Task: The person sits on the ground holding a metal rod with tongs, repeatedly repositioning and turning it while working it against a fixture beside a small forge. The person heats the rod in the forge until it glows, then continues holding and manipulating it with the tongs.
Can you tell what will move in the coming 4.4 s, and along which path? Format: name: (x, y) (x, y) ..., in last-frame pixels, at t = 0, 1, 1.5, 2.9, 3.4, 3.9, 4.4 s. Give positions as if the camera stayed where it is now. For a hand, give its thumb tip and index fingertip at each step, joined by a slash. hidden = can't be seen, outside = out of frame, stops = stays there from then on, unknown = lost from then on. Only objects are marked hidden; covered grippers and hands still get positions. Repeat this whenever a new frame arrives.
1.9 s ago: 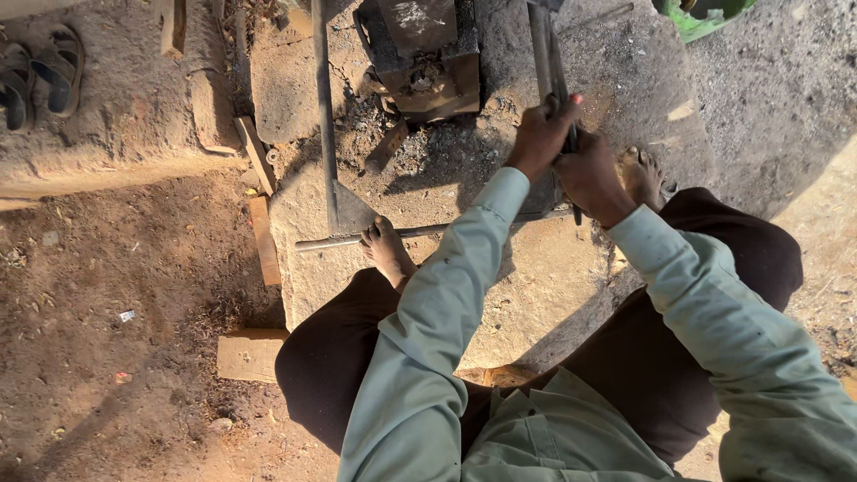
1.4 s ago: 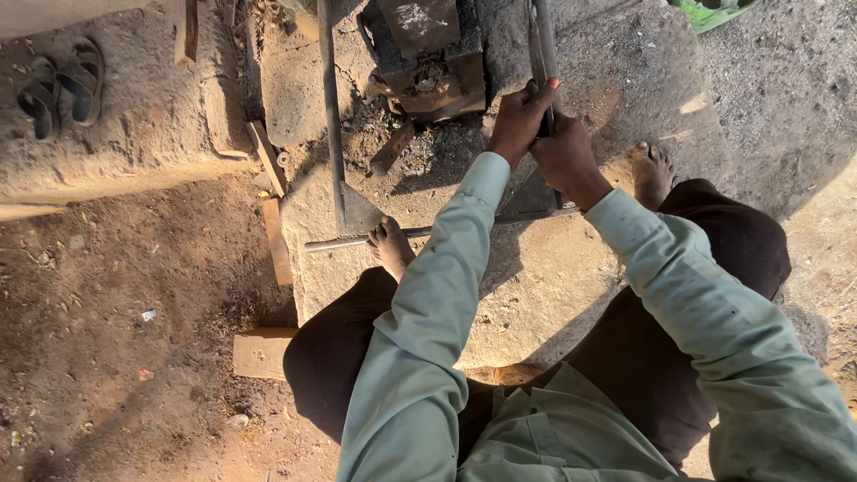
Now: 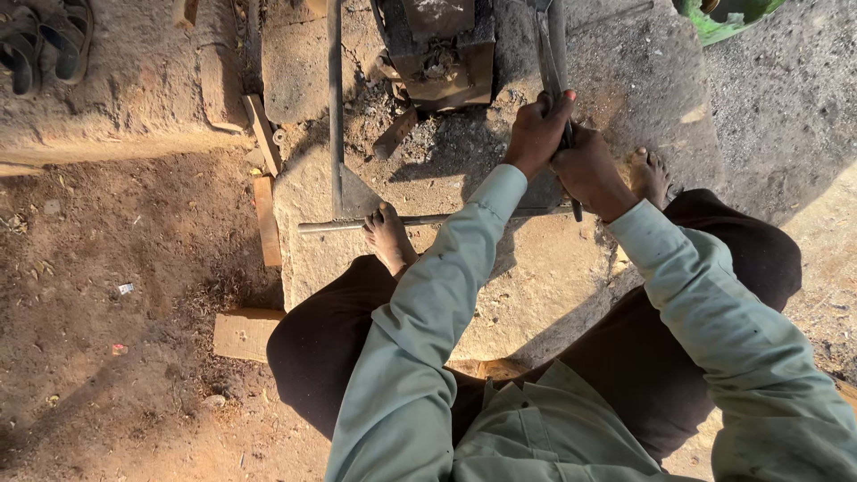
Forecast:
long metal tongs: (554, 88) (586, 107) (580, 113) (441, 103) (456, 84) (453, 97) (437, 72)
curved flat metal blade: hidden outside (480, 1) outside outside (420, 6) outside
left hand: (572, 96)/(564, 119) (606, 103)/(590, 132) (589, 114)/(582, 133) (480, 88)/(479, 108) (492, 64)/(485, 82) (480, 82)/(482, 93) (478, 76)/(470, 89)
right hand: (553, 157)/(550, 147) (587, 168)/(585, 160) (581, 191)/(582, 179) (490, 173)/(485, 158) (503, 159)/(505, 143) (499, 182)/(504, 183) (485, 148)/(495, 153)

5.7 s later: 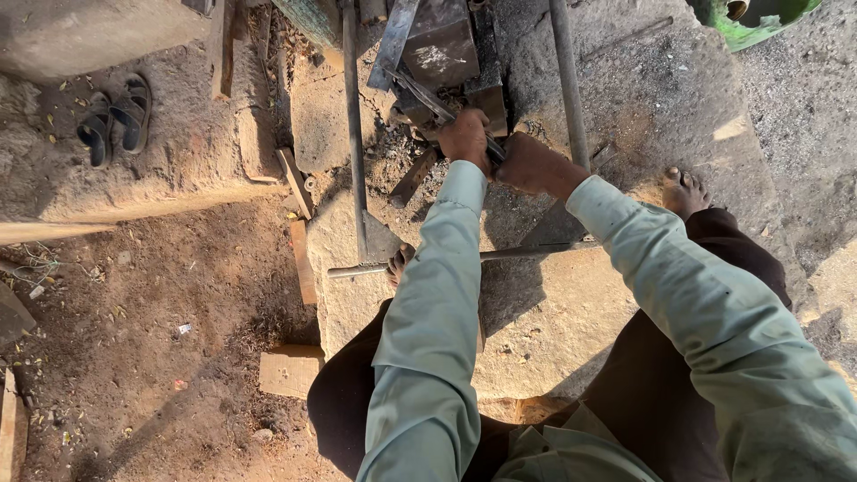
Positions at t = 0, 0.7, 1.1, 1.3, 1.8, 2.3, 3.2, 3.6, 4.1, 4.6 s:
long metal tongs: (443, 115) (427, 145) (423, 166) (418, 177) (407, 204) (415, 224) (422, 192) (419, 191) (413, 200) (419, 194)
curved flat metal blade: (400, 21) (386, 47) (381, 63) (383, 74) (387, 85) (400, 103) (399, 80) stops
left hand: (482, 110)/(478, 119) (468, 148)/(465, 151) (458, 168)/(449, 168) (458, 182)/(453, 189) (440, 211)/(436, 218) (448, 237)/(443, 244) (455, 202)/(451, 206) (454, 205)/(450, 210) (445, 219)/(440, 221) (452, 206)/(445, 211)
right hand: (497, 177)/(511, 173) (486, 212)/(496, 205) (472, 233)/(489, 226) (464, 246)/(480, 240) (443, 278)/(455, 270) (448, 303)/(455, 296) (450, 263)/(454, 260) (448, 265)/(457, 262) (434, 282)/(446, 279) (448, 274)/(458, 268)

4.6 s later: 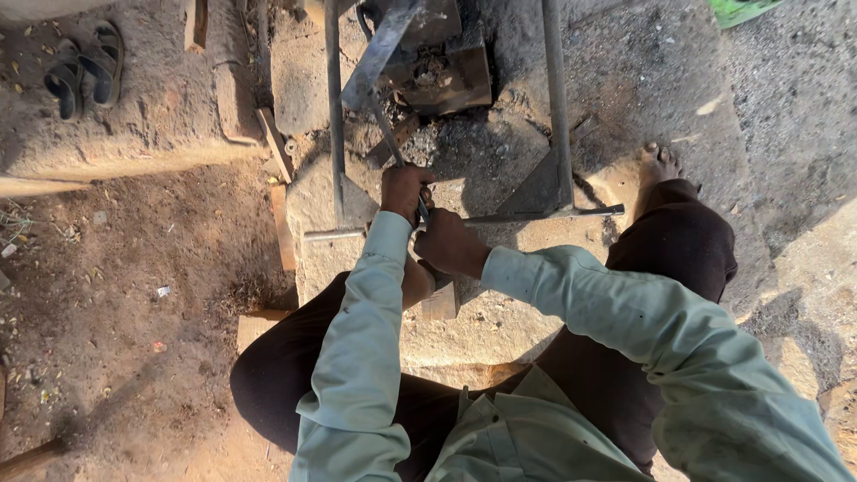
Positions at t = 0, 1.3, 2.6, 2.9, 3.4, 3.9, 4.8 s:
long metal tongs: (398, 158) (405, 135) (452, 99) (457, 98) (459, 116) (454, 125) (445, 141)
curved flat metal blade: (386, 37) (382, 22) (407, 9) (409, 10) (413, 15) (410, 24) (404, 34)
left hand: (431, 172)/(423, 177) (440, 148)/(439, 156) (493, 108)/(490, 124) (498, 107)/(498, 120) (497, 121)/(500, 131) (494, 134)/(498, 145) (485, 143)/(488, 154)
right hand: (424, 240)/(434, 236) (441, 210)/(448, 209) (517, 179)/(523, 172) (517, 174)/(527, 177) (526, 189)/(530, 178) (517, 200)/(524, 186) (513, 213)/(515, 204)

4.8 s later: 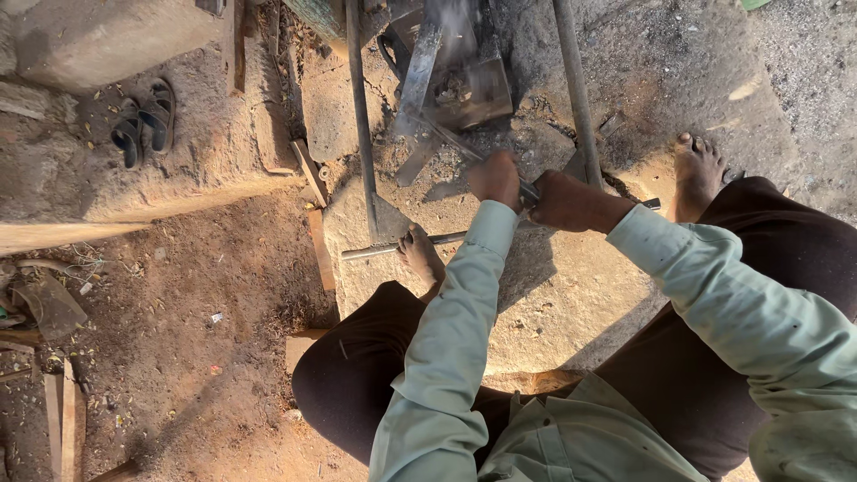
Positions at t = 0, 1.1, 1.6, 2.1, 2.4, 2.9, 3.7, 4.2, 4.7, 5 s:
long metal tongs: (470, 153) (439, 172) (428, 186) (417, 162) (405, 144) (414, 160) (431, 133) (423, 145) (427, 158) (435, 158)
curved flat metal blade: (423, 56) (416, 62) (415, 71) (394, 62) (381, 60) (378, 76) (389, 44) (386, 53) (395, 57) (404, 53)
left hand: (510, 151)/(513, 161) (473, 183)/(473, 189) (460, 198)/(452, 203) (454, 163)/(455, 169) (445, 143)/(446, 148) (457, 153)/(456, 161) (470, 132)/(469, 138) (462, 140)/(459, 148) (461, 157)/(464, 167) (468, 159)/(473, 168)
right hand: (544, 217)/(545, 208) (478, 248)/(486, 239) (461, 267)/(471, 260) (469, 234)/(474, 231) (457, 206)/(472, 200) (478, 219)/(488, 205) (498, 184)/(502, 181) (484, 203)/(494, 200) (477, 220)/(494, 221) (480, 227)/(501, 221)

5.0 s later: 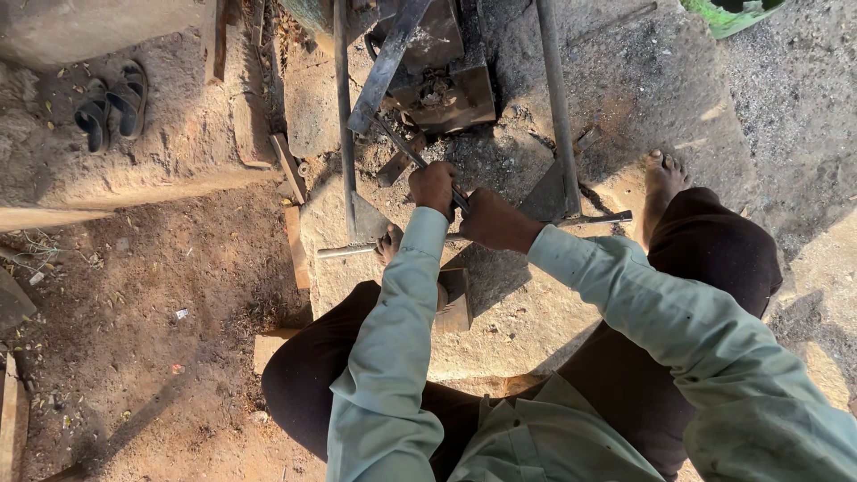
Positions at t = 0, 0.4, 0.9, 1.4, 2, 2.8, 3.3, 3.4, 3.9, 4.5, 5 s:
long metal tongs: (418, 159) (420, 163) (409, 171) (415, 165) (425, 138) (439, 120) (442, 115) (443, 114) (440, 128) (438, 142) (429, 140)
curved flat metal blade: (391, 54) (390, 60) (390, 66) (390, 60) (392, 62) (417, 13) (422, 5) (422, 2) (413, 21) (407, 44) (397, 42)
left hand: (451, 162)/(454, 171) (453, 165)/(453, 175) (445, 177)/(446, 183) (448, 171)/(447, 179) (469, 142)/(468, 153) (475, 112)/(480, 120) (481, 107)/(488, 123) (480, 106)/(490, 122) (478, 119)/(483, 132) (474, 143)/(477, 155) (463, 136)/(468, 151)
right hand: (459, 231)/(480, 225) (468, 234)/(483, 227) (455, 246)/(466, 244) (458, 244)/(467, 239) (484, 205)/(495, 207) (493, 184)/(502, 179) (507, 174)/(514, 170) (506, 177)/(519, 171) (503, 184)/(521, 177) (500, 199)/(515, 194) (491, 196)/(505, 191)

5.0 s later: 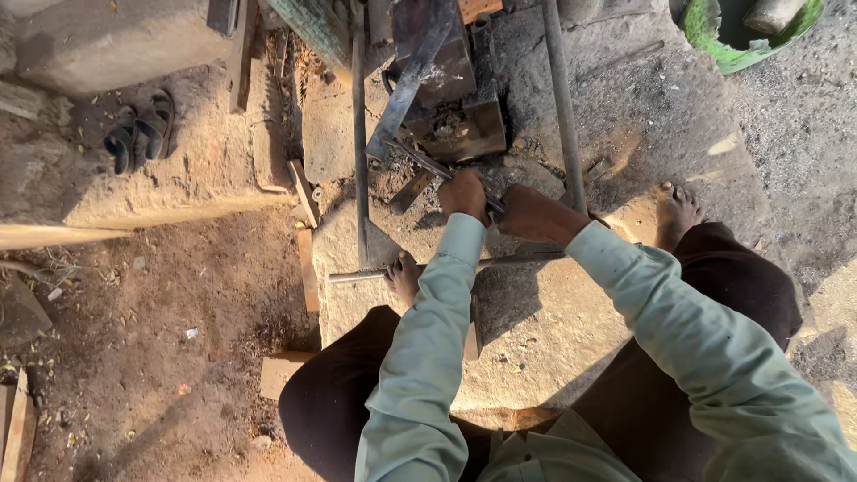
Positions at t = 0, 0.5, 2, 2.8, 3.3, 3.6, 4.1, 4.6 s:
long metal tongs: (441, 170) (423, 165) (430, 183) (434, 185) (421, 199) (422, 198) (430, 167) (446, 156)
curved flat metal blade: (412, 78) (392, 77) (409, 84) (409, 90) (407, 99) (409, 99) (403, 84) (415, 76)
left hand: (474, 167)/(479, 181) (454, 152)/(460, 166) (463, 181)/(465, 192) (466, 184)/(469, 192) (455, 203)/(455, 212) (456, 203)/(455, 210) (466, 170)/(469, 176) (483, 153)/(488, 166)
right hand: (501, 225)/(516, 220) (490, 218)/(503, 215) (484, 241)/(501, 237) (488, 246)/(505, 244) (462, 272)/(477, 269) (463, 270)/(479, 268) (488, 225)/(503, 225) (507, 210)/(524, 207)

